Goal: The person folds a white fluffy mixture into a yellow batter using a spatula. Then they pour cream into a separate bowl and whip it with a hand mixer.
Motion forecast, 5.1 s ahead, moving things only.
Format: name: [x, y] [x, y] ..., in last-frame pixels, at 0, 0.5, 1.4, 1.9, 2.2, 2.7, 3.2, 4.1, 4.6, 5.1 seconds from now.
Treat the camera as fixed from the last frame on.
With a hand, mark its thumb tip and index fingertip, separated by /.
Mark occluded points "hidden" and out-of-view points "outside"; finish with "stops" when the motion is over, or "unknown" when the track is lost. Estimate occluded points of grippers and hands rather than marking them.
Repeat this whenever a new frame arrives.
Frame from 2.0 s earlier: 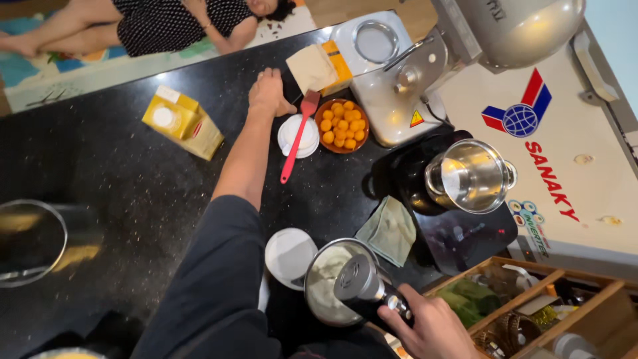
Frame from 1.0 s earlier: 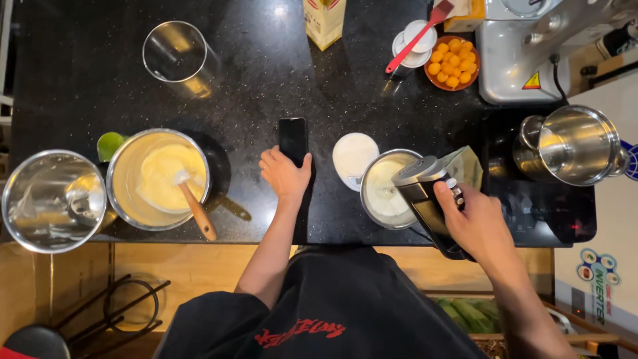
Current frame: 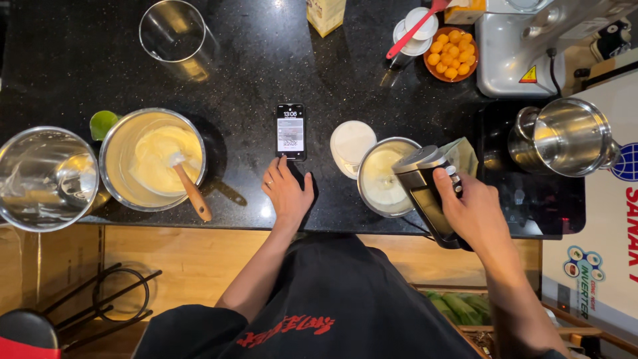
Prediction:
black smartphone: [290, 131] [290, 131] [284, 106] [277, 43] stops
left hand: [307, 177]/[284, 157] [338, 176]/[337, 177] [305, 122]/[269, 113] [300, 66]/[262, 49] [347, 139]/[343, 143] [361, 165]/[359, 171] stops
right hand: [439, 173]/[451, 204] [435, 173]/[451, 205] [434, 174]/[448, 205] [434, 175]/[453, 205] [433, 170]/[453, 199] [442, 170]/[445, 213] [455, 172]/[451, 209] [454, 169]/[449, 209] [448, 163]/[445, 201] [444, 159]/[443, 195]

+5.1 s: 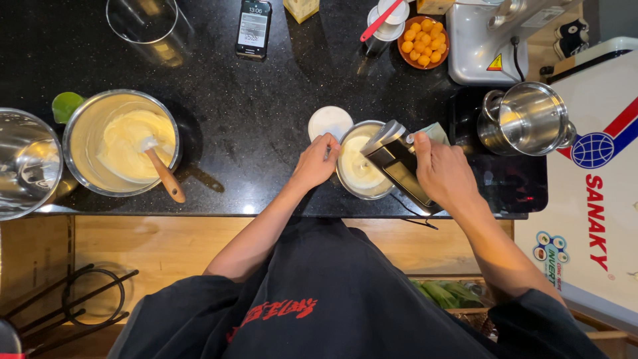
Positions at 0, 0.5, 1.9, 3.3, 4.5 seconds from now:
right hand: [419, 132]/[419, 170] [414, 137]/[417, 163] [398, 167]/[406, 120] [398, 166]/[403, 128] [398, 167]/[402, 127]

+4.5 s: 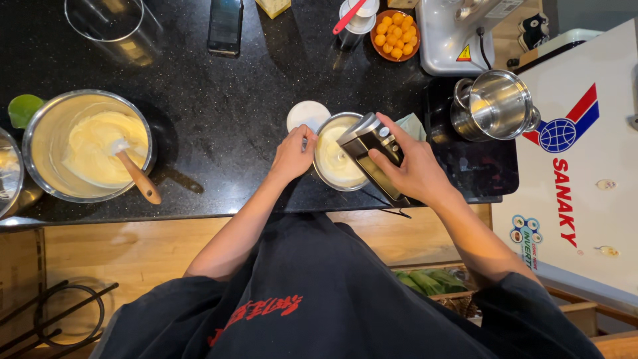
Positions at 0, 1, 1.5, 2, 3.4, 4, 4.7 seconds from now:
right hand: [374, 155]/[376, 115] [381, 145]/[388, 107] [382, 151]/[388, 112] [379, 152]/[384, 114] [378, 151]/[380, 114] stops

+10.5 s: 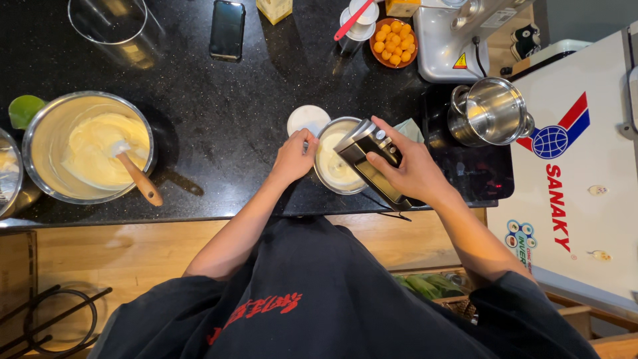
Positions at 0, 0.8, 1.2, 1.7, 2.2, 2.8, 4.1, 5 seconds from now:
left hand: [317, 140]/[313, 147] [317, 140]/[314, 147] [317, 141]/[313, 148] [314, 154]/[315, 161] [323, 134]/[317, 142] [317, 151]/[312, 165] [320, 140]/[317, 147] [320, 138]/[317, 145]

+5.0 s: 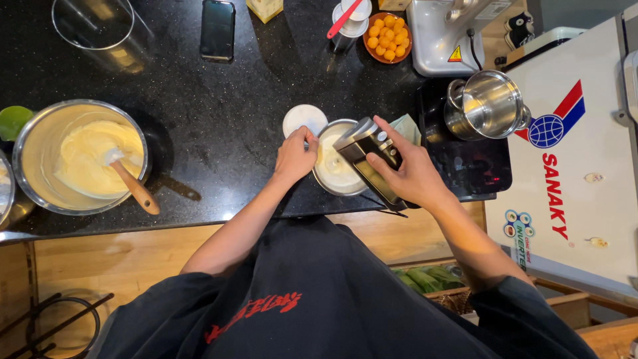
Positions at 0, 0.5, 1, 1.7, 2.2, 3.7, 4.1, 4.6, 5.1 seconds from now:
left hand: [317, 139]/[314, 146] [314, 139]/[311, 147] [294, 118]/[291, 128] [254, 59]/[244, 54] [310, 123]/[309, 133] [317, 135]/[314, 142] stops

